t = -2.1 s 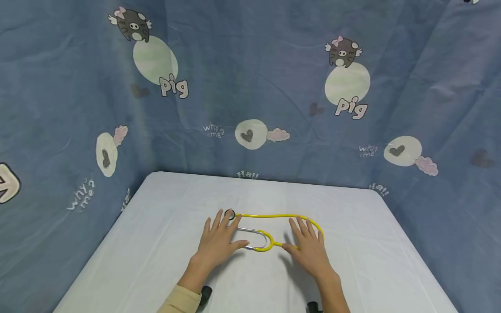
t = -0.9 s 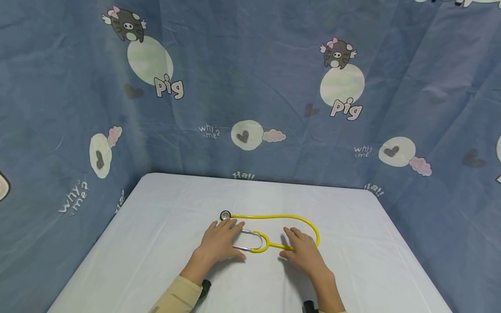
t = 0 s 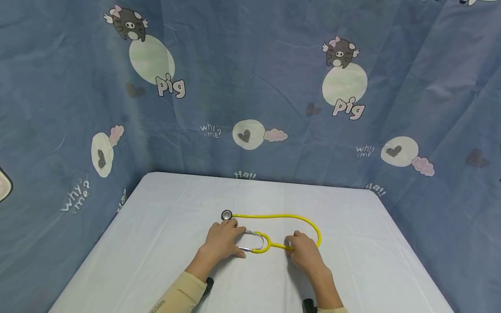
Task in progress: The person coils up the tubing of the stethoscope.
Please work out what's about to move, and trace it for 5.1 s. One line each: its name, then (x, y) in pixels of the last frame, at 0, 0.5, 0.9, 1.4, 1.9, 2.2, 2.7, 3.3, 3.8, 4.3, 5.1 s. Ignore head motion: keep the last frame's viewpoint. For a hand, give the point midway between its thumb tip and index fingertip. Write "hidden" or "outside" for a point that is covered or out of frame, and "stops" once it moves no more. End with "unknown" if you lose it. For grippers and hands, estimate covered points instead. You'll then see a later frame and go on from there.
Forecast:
yellow stethoscope: (269, 243) (270, 240) (271, 231) (276, 231) (278, 222) (278, 219) (277, 220) (276, 220) (276, 221) (275, 221) (271, 222)
left hand: (238, 242) (238, 241) (239, 238) (241, 241) (245, 233) (249, 229) (250, 226) (249, 224) (252, 225) (252, 225) (249, 231)
right hand: (280, 247) (282, 244) (283, 236) (289, 230) (287, 228) (281, 230) (272, 234) (268, 240) (266, 243) (261, 243) (257, 238)

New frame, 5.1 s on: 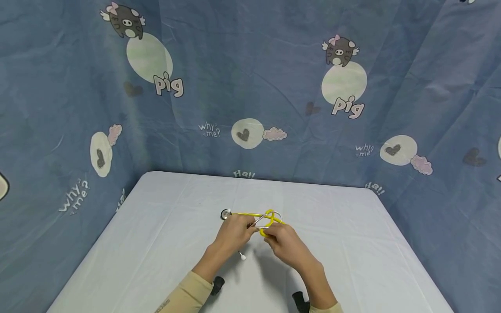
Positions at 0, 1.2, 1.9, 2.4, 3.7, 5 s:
yellow stethoscope: (270, 222) (266, 236) (267, 239) (270, 241) (274, 236) (268, 222)
left hand: (248, 230) (253, 242) (254, 244) (259, 247) (264, 237) (256, 225)
right hand: (256, 237) (258, 227) (260, 226) (263, 228) (265, 226) (260, 233)

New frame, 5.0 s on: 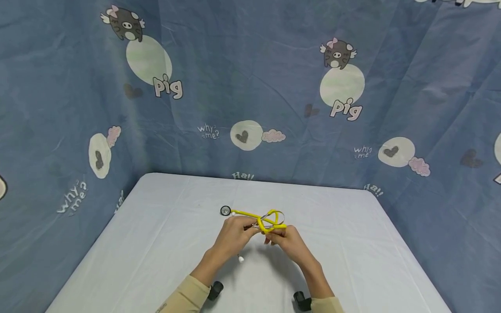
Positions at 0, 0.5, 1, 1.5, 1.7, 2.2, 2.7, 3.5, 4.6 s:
yellow stethoscope: (266, 223) (266, 222) (266, 221) (265, 221) (265, 221) (265, 225) (264, 229) (269, 240) (270, 240)
left hand: (254, 226) (253, 223) (255, 222) (253, 220) (252, 221) (253, 226) (252, 234) (256, 243) (258, 243)

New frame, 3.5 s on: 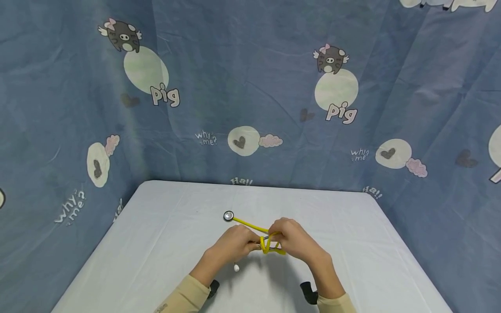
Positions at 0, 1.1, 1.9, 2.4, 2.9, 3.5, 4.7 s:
yellow stethoscope: (267, 244) (268, 245) (272, 243) (274, 238) (273, 233) (271, 232) (267, 223)
left hand: (254, 247) (256, 248) (260, 246) (265, 239) (264, 235) (261, 233) (256, 223)
right hand: (262, 237) (259, 232) (263, 230) (264, 227) (264, 225) (262, 232) (266, 241)

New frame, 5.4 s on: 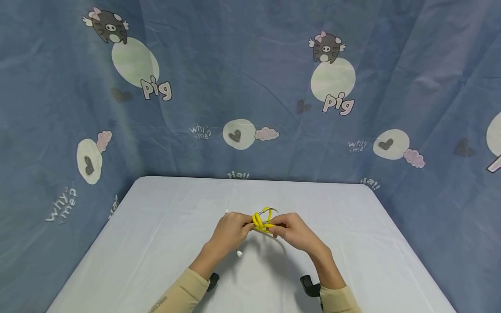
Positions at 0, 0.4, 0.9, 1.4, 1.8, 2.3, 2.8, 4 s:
yellow stethoscope: (261, 223) (264, 230) (268, 232) (267, 232) (267, 228) (268, 226) (267, 223) (261, 214)
left hand: (249, 224) (253, 232) (256, 234) (256, 234) (255, 231) (255, 226) (255, 223) (249, 217)
right hand: (260, 229) (259, 225) (259, 220) (260, 217) (260, 215) (263, 215) (265, 220) (259, 228)

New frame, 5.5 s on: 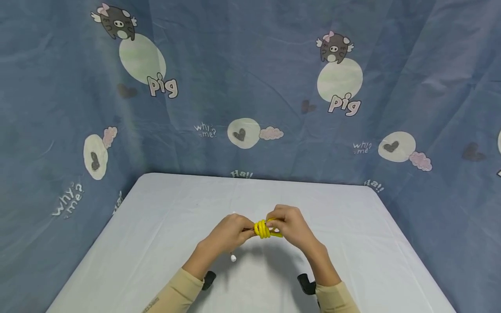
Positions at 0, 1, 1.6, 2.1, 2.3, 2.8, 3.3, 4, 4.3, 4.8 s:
yellow stethoscope: (264, 229) (267, 233) (266, 224) (265, 219) (262, 217) (257, 216) (262, 224) (268, 225) stops
left hand: (251, 232) (253, 235) (254, 227) (252, 224) (249, 221) (243, 220) (246, 228) (252, 229) stops
right hand: (257, 223) (259, 216) (263, 225) (262, 225) (262, 228) (263, 238) (263, 225) (274, 216) stops

